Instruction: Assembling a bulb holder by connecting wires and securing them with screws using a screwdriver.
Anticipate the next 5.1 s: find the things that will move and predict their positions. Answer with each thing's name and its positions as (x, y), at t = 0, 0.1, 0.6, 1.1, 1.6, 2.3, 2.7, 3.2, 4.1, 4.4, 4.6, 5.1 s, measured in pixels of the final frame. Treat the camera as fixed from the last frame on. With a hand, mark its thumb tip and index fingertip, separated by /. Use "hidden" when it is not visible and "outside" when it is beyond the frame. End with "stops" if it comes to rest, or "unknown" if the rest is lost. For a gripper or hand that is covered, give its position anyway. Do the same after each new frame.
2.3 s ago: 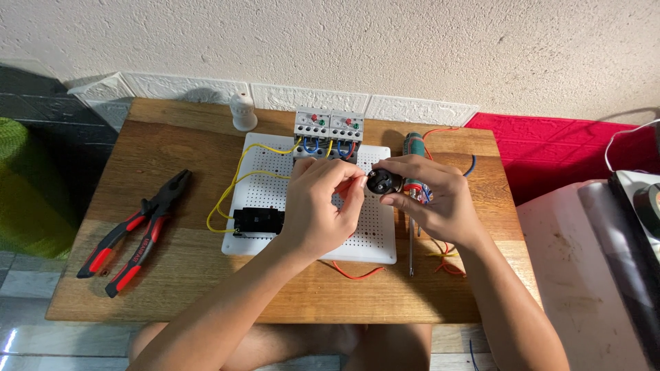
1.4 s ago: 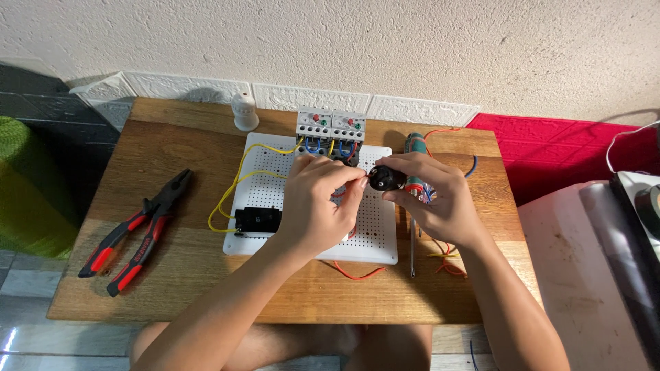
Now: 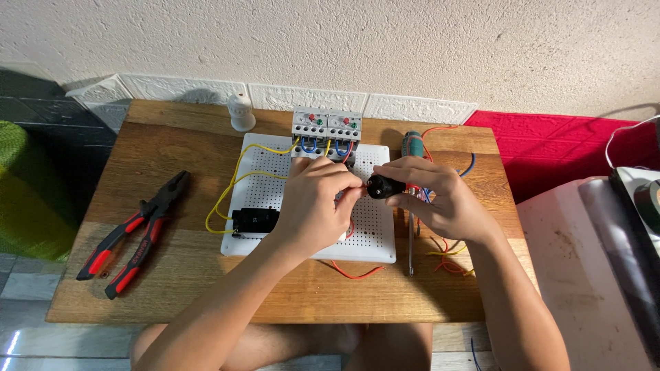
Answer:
black bulb holder: (384, 187) (384, 183) (386, 183) (385, 186) (388, 178) (387, 172) (378, 177) (377, 180) (371, 196) (375, 199) (375, 204) (375, 206)
left hand: (357, 187)/(363, 190) (359, 188)/(364, 190) (360, 185)/(367, 189) (362, 184)/(369, 190) (374, 184)/(369, 185) (365, 179)/(375, 182) (360, 180)/(372, 190) (356, 179)/(367, 185) (381, 204)/(367, 198) (378, 208)/(372, 201) (379, 213)/(379, 197) (377, 215)/(386, 171)
right hand: (386, 200)/(378, 172) (387, 197)/(379, 169) (388, 195)/(380, 165) (387, 198)/(377, 169) (391, 193)/(385, 162) (388, 188)/(384, 158) (377, 196)/(376, 166) (376, 197)/(379, 168) (368, 217)/(375, 185) (397, 192)/(391, 176) (413, 158)/(421, 143) (398, 158)/(427, 138)

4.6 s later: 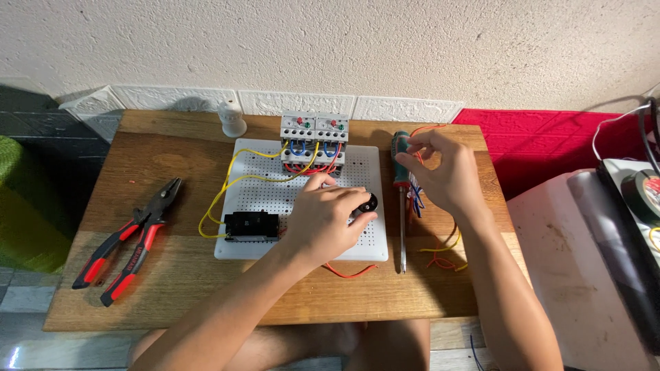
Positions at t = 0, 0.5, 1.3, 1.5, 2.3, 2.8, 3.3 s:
green-handled screwdriver: (402, 188) (402, 188) (405, 187) (406, 187) (469, 131) (394, 90) (421, 95)
left hand: (370, 213)/(370, 197) (368, 215)/(375, 171) (369, 214)/(375, 174) (369, 215)/(375, 174) (369, 214)/(369, 183) (370, 209)/(364, 179) (368, 209)/(363, 184)
right hand: (402, 158)/(410, 143) (387, 158)/(415, 138) (389, 165)/(407, 138) (392, 163)/(408, 136) (496, 108)/(529, 23) (431, 80)/outside (428, 89)/outside

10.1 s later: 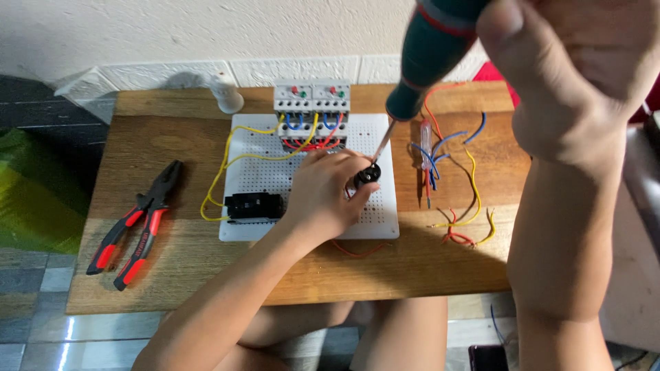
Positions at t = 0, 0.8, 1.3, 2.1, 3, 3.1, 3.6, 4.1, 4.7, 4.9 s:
green-handled screwdriver: (408, 96) (409, 107) (406, 106) (408, 112) (408, 113) (409, 113) (410, 108) (404, 111) (400, 114) (408, 110)
right hand: (488, 32)/outside (467, 63)/outside (462, 56)/outside (510, 36)/outside (460, 79)/outside (467, 92)/outside (470, 59)/outside (487, 60)/outside (473, 70)/outside (450, 91)/outside

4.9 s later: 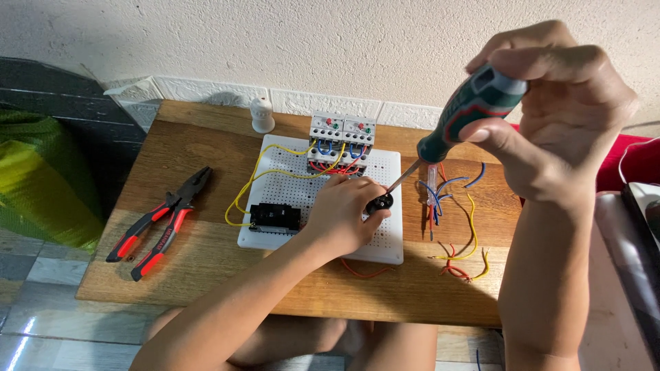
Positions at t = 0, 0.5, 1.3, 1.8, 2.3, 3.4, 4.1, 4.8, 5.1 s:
green-handled screwdriver: (436, 145) (433, 152) (433, 148) (440, 144) (438, 144) (437, 142) (434, 141) (436, 145) (424, 161)
right hand: (471, 135)/(512, 63) (502, 138)/(506, 76) (490, 127)/(506, 58) (513, 99)/(508, 55) (472, 116)/(506, 52) (470, 110)/(502, 44) (482, 83)/(501, 36) (484, 91)/(501, 48) (490, 147)/(482, 89)

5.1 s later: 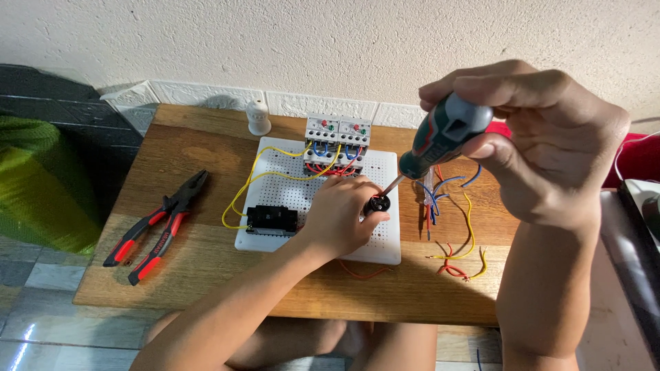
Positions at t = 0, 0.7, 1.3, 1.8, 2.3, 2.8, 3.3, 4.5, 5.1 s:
green-handled screwdriver: (417, 161) (433, 140) (431, 147) (426, 146) (428, 139) (433, 138) (426, 141) (432, 147) (429, 140)
right hand: (481, 146)/(473, 89) (457, 81)/(504, 42) (467, 102)/(490, 56) (450, 106)/(482, 46) (458, 87)/(490, 30) (456, 79)/(497, 30) (470, 83)/(479, 33) (486, 96)/(500, 57) (448, 81)/(492, 44)

